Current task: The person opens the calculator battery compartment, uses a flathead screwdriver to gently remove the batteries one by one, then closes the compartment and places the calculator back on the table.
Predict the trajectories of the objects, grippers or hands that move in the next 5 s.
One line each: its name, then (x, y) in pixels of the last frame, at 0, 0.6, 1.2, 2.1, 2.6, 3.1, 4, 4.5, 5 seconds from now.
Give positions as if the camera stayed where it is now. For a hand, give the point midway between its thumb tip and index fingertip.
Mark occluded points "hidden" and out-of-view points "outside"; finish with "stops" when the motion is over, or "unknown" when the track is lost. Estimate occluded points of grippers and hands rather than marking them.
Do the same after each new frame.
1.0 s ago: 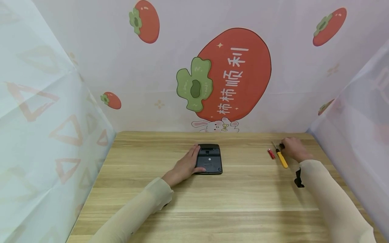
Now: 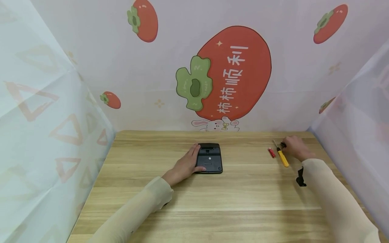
small black battery cover: (284, 144) (284, 141) (276, 138) (259, 137) (252, 138) (245, 140) (233, 141) (224, 143) (220, 145)
right hand: (283, 149) (283, 146) (275, 144) (259, 142) (252, 142) (245, 143) (231, 144) (223, 147) (218, 149)

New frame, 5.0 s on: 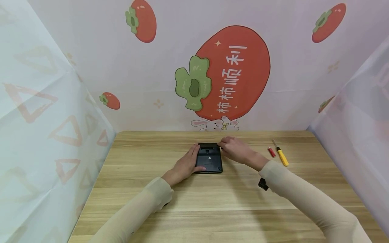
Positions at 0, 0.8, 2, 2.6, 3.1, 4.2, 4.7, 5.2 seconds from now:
small black battery cover: (219, 144) (210, 145) (204, 145) stops
right hand: (217, 149) (211, 149) (203, 151) stops

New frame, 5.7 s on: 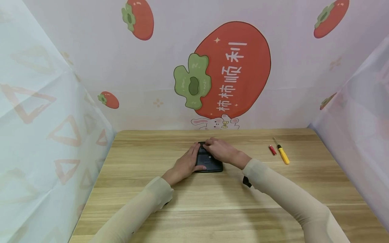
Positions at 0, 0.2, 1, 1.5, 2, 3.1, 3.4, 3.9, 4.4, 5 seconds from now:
right hand: (202, 148) (202, 148) (202, 148) (203, 148) (202, 147) (202, 147) (203, 147) (213, 141) (218, 146) (217, 151)

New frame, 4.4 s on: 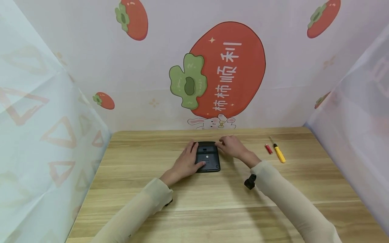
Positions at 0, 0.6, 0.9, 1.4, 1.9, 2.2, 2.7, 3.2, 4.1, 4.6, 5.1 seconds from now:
black calculator: (207, 157) (207, 157) (207, 158) (207, 157) (206, 156) (205, 155) (202, 153) (198, 153) (194, 153) (196, 150) (197, 148)
left hand: (198, 153) (200, 154) (200, 154) (200, 152) (195, 147) (194, 146) (192, 144) stops
right hand: (214, 145) (214, 151) (213, 151) (211, 150) (207, 148) (203, 145) (202, 142) (198, 142) (197, 143) (199, 142) (203, 141)

